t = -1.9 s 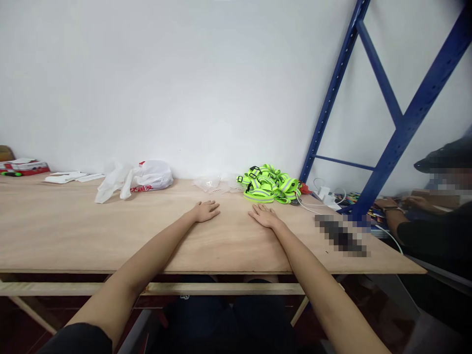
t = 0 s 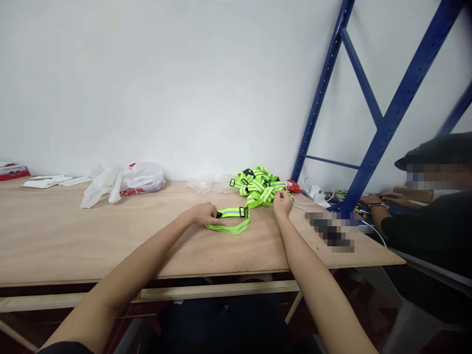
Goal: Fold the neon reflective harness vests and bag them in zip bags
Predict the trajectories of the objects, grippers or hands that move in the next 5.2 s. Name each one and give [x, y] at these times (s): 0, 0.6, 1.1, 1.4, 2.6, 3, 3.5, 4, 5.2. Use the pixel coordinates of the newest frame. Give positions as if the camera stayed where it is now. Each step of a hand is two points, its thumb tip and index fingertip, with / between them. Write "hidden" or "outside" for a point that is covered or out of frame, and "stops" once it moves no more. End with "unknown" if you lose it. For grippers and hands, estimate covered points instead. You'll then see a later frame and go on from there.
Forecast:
neon reflective harness vest: [249, 205] [236, 204] [226, 196] [195, 189] [204, 224] [206, 221] [206, 221] [201, 220] [215, 206]
left hand: [224, 223]/[210, 223] [212, 200]/[205, 195] [214, 193]/[216, 197] [190, 154]/[192, 158] [219, 196]/[218, 198] [220, 196]/[218, 196] [199, 202]/[197, 204] [184, 213]/[182, 212] [159, 196]/[157, 196]
right hand: [278, 192]/[274, 192] [278, 199]/[277, 198] [279, 197]/[277, 198] [271, 196]/[274, 194] [256, 187]/[258, 181] [257, 186]/[259, 183] [253, 186]/[253, 183] [215, 261]/[204, 251] [273, 208]/[267, 210]

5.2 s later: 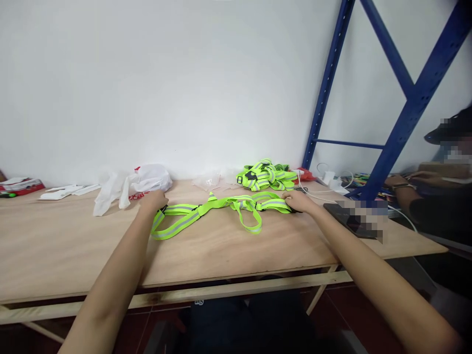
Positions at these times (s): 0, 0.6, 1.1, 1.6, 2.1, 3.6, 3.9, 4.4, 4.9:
neon reflective harness vest: [225, 204] [229, 203] [235, 198] [235, 179] [236, 178] [235, 185] [234, 188] [230, 175] [225, 179]
left hand: [167, 199]/[165, 199] [215, 203]/[214, 204] [195, 177]/[196, 175] [189, 172]/[192, 170] [181, 170]/[184, 167] [174, 170]/[177, 168] [172, 169]/[174, 167] [167, 160]/[169, 159] [159, 172]/[163, 171]
right hand: [287, 201]/[280, 203] [246, 204]/[249, 203] [263, 187]/[267, 187] [272, 181]/[273, 185] [272, 184]/[272, 188] [269, 183]/[269, 180] [268, 187]/[267, 187] [286, 176]/[286, 175] [316, 164]/[317, 163]

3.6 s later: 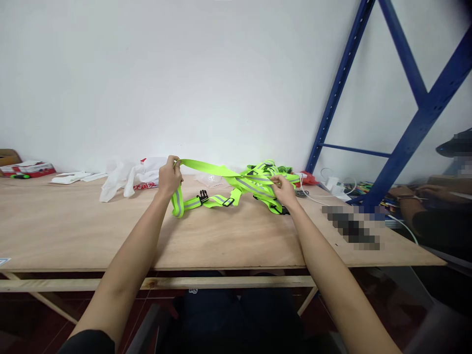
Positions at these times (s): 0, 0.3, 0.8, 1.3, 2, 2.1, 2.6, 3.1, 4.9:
neon reflective harness vest: [236, 182] [235, 185] [232, 171] [227, 175] [228, 193] [229, 194] [225, 186] [227, 210] [230, 204]
left hand: [178, 163]/[181, 161] [176, 162]/[179, 160] [172, 153]/[174, 152] [164, 164]/[168, 163] [183, 169]/[185, 170] [180, 170]/[183, 170] [166, 164]/[168, 164] [182, 193]/[175, 196] [239, 202]/[231, 186]
right hand: [270, 183]/[270, 180] [269, 187]/[268, 186] [287, 176]/[287, 176] [319, 167]/[320, 166] [288, 201]/[285, 200] [288, 200]/[292, 203] [314, 193]/[309, 193] [301, 195]/[302, 199] [268, 179]/[270, 182]

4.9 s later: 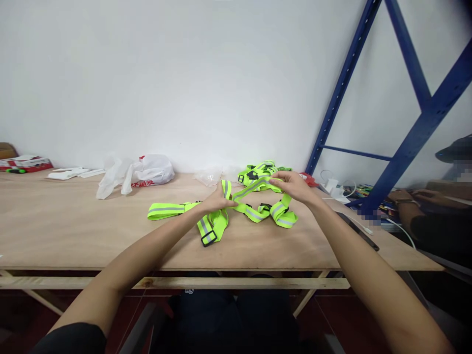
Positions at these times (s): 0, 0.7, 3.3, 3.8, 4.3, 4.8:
neon reflective harness vest: [229, 205] [230, 182] [218, 190] [215, 195] [217, 207] [216, 207]
left hand: [238, 202]/[230, 186] [197, 178]/[204, 170] [156, 152]/[142, 160] unknown
right hand: [268, 180]/[270, 183] [309, 186]/[297, 173] [319, 187]/[323, 187] [313, 195]/[311, 190] [281, 200]/[284, 197] [250, 220]/[249, 219]

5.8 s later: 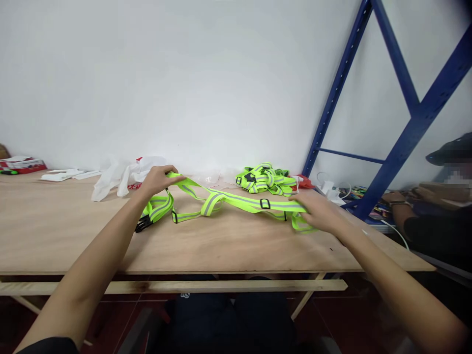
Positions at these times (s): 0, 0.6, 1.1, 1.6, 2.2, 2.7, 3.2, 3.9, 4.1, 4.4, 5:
neon reflective harness vest: [218, 200] [221, 192] [224, 184] [233, 203] [224, 198] [218, 216] [214, 223] stops
left hand: [186, 178]/[178, 178] [164, 171]/[158, 166] [154, 144]/[156, 141] [151, 168]/[145, 165] [158, 180]/[156, 177] [150, 236]/[154, 230] [144, 239]/[151, 236] [162, 249]/[167, 233] [166, 249]/[170, 236] [170, 239]/[175, 230] [177, 237]/[174, 223]
right hand: [302, 210]/[286, 200] [324, 182]/[313, 180] [335, 171]/[322, 165] [330, 175]/[325, 175] [309, 193]/[316, 190] [288, 233]/[296, 223] [323, 243]/[313, 242] [269, 251]/[261, 234] [272, 253]/[266, 238] [273, 250]/[268, 239] [275, 247]/[269, 238]

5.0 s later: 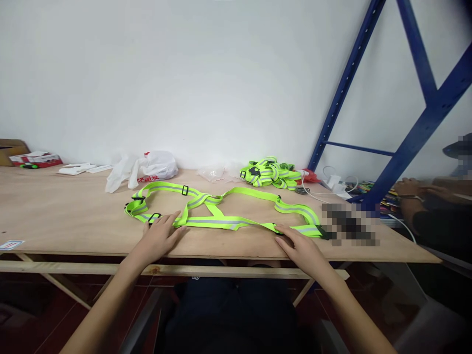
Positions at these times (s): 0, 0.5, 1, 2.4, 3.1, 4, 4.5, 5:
neon reflective harness vest: [216, 211] [218, 211] [219, 212] [219, 216] [218, 214] [222, 216] [223, 219] [225, 210]
left hand: [185, 226]/[182, 213] [188, 223]/[188, 217] [184, 218]/[187, 221] [191, 222]/[185, 224] [180, 222]/[179, 228] [173, 217]/[174, 212] [184, 213]/[182, 209] [173, 196]/[173, 189]
right hand: [277, 237]/[272, 228] [277, 237]/[273, 228] [278, 237]/[273, 228] [278, 237]/[273, 229] [278, 237]/[273, 228] [277, 237]/[273, 230] [277, 237]/[274, 229] [272, 229]/[270, 221]

